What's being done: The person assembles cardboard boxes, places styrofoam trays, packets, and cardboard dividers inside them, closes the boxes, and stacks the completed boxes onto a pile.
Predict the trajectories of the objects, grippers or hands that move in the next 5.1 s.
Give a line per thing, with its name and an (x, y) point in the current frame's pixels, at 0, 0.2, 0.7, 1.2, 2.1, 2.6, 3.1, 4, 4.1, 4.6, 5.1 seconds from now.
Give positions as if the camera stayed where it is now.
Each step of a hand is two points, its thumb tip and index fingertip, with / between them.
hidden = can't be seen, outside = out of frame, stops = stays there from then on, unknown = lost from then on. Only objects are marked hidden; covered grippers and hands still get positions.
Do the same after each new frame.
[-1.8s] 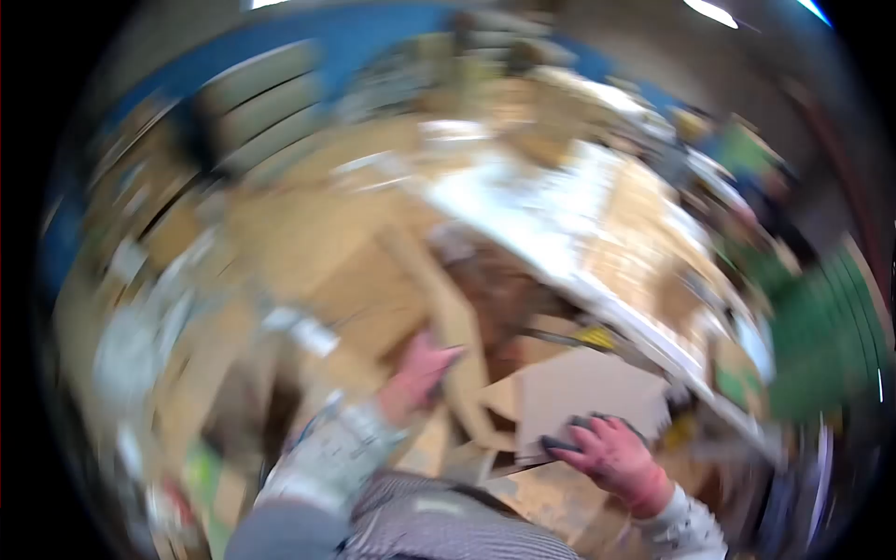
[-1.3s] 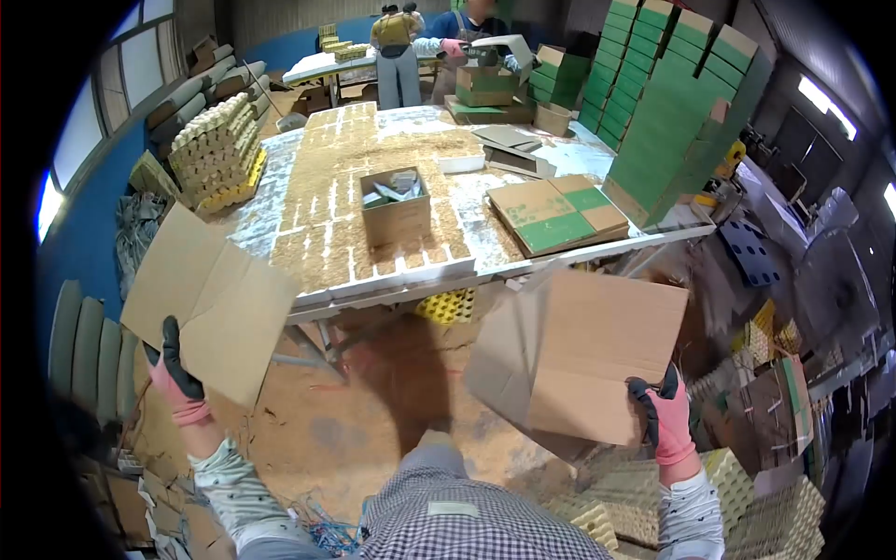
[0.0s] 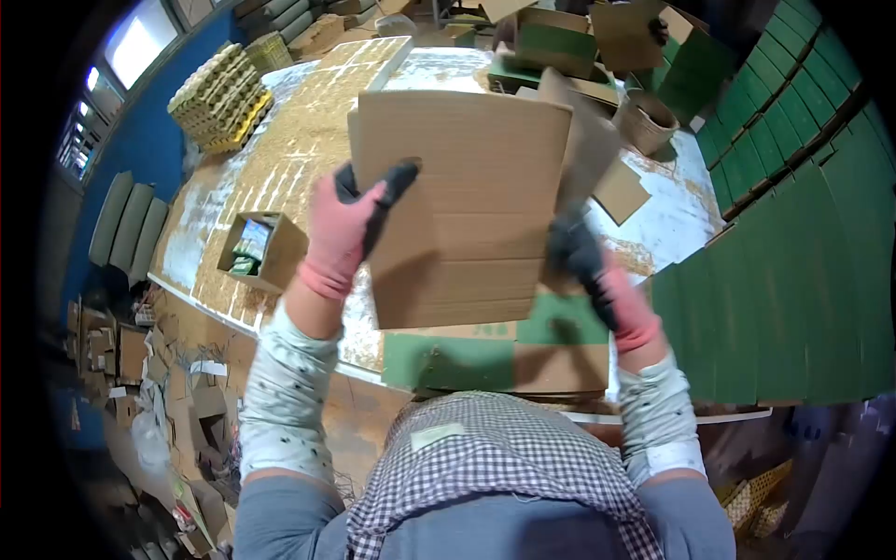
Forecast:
brown cardboard sheets: (459, 210) (560, 147) (565, 167) hidden hidden hidden hidden hidden hidden hidden hidden
green and brown cardboard box: (504, 343) (504, 343) (507, 314) (479, 269) (464, 322) (460, 290) (462, 289) (467, 366) (455, 348) (458, 285) (459, 297)
white foam tray of husks: (295, 296) (295, 296) (295, 296) (295, 296) (295, 296) (295, 296) (309, 303) (463, 286) (447, 276) (462, 295) (462, 295)
small cardboard box of packets: (262, 252) (262, 252) (262, 252) (262, 252) (262, 252) (262, 252) (262, 252) (262, 252) (262, 252) (298, 312) (286, 301)
left hand: (386, 184)/(385, 163) (379, 140)/(401, 130) (510, 271)/(510, 236) (434, 426)/(457, 403) (431, 253)/(418, 212) (267, 306)/(257, 302) (303, 347)/(308, 337) (364, 309)/(340, 270) (314, 273)/(284, 253) (290, 357)/(284, 337) (271, 317)/(264, 303)
right hand: (580, 263)/(582, 230) (580, 211)/(574, 198) (610, 353)/(633, 337) (539, 206)/(555, 169) (583, 270)/(581, 254) (523, 368)/(517, 350) (515, 369)/(497, 333) (536, 331)/(554, 268) (508, 317)/(517, 272) (526, 241)/(536, 220) (568, 209)/(565, 177)

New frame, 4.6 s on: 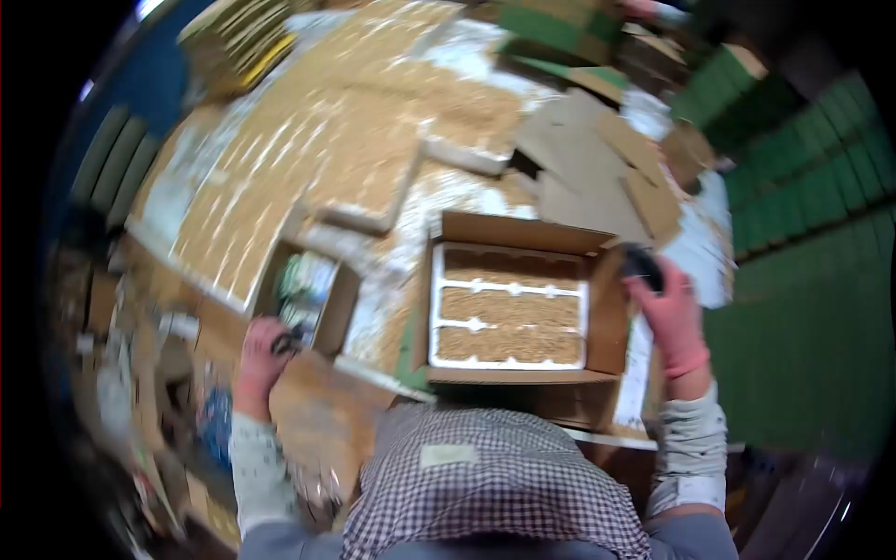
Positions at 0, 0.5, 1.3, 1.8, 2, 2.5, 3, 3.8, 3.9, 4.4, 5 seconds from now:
green and brown cardboard box: (521, 301) (518, 315) (518, 315) (518, 315) (518, 315) (518, 315) (518, 315) (532, 312) (533, 305) (597, 359) hidden
small printed packet: hidden hidden (254, 285) (503, 360) hidden hidden hidden hidden hidden hidden hidden
flat cardboard divider: hidden (622, 174) (719, 210) (672, 169) (528, 223) (535, 262) (495, 221) (490, 289) (490, 289) (490, 289) hidden
flat cardboard divider: hidden hidden hidden hidden hidden hidden (591, 84) (555, 167) stops
left hand: (292, 350)/(287, 327) (273, 301)/(265, 282) (248, 260)/(226, 258) (507, 295)/(497, 221) (414, 125)/(416, 114) (530, 177)/(569, 147) (506, 127)/(508, 96) (458, 331)/(482, 283) (402, 316)/(405, 242) (505, 317)/(509, 280) (873, 268)/(868, 250)
right hand: (622, 276)/(630, 253) (617, 231)/(620, 198) (751, 341)/(770, 311) (738, 329)/(762, 294) (675, 351)/(681, 301) (669, 372)/(679, 310) (656, 407)/(687, 320) (614, 323)/(625, 296) (630, 318)/(636, 295) (636, 428)/(689, 377) unknown

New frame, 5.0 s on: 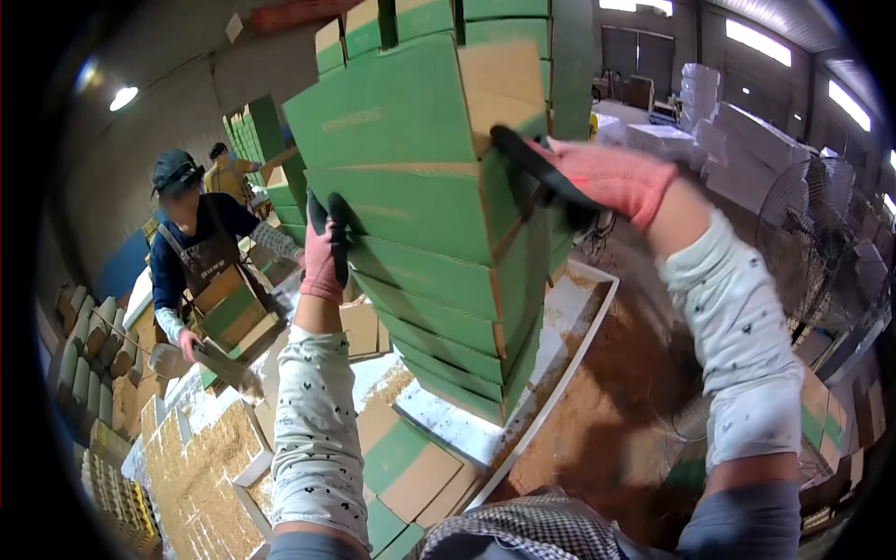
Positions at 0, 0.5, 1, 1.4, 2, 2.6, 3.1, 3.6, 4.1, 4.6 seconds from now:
green and brown cardboard box: (399, 462) (378, 471) (272, 501) (270, 513) (318, 497) (322, 509) (335, 505) (335, 495) stops
white foam tray of husks: outside outside outside outside outside outside outside (232, 504) (298, 516) (333, 505)
left hand: (328, 202)/(331, 192) (348, 456)/(328, 430) (312, 499)/(276, 467) outside/(289, 547) (273, 474)/(256, 474) outside outside outside outside outside
right hand: (550, 150)/(523, 118) (473, 301)/(461, 250) (339, 490)/(308, 438) (271, 471)/(250, 438) (327, 451)/(316, 426) (384, 502)/(365, 495) (380, 505)/(356, 495) (298, 457)/(287, 446) (325, 491)/(320, 478) (359, 483)/(356, 472)

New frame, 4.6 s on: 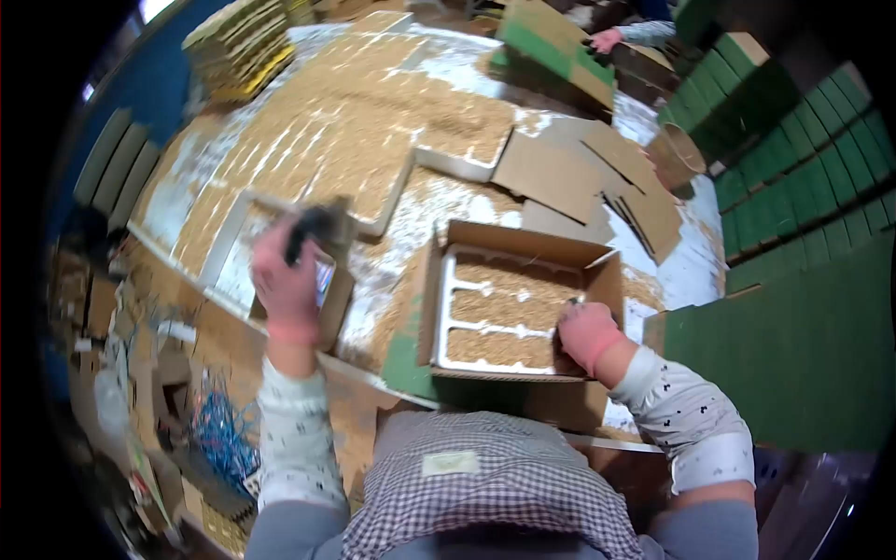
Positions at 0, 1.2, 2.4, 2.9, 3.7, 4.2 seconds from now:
green and brown cardboard box: (483, 378) (483, 378) (483, 378) (553, 356) (535, 340) (546, 331)
left hand: (313, 240)/(302, 227) (447, 355)/(465, 271) unknown
right hand: (567, 338)/(575, 326) (627, 331)/(631, 310) unknown

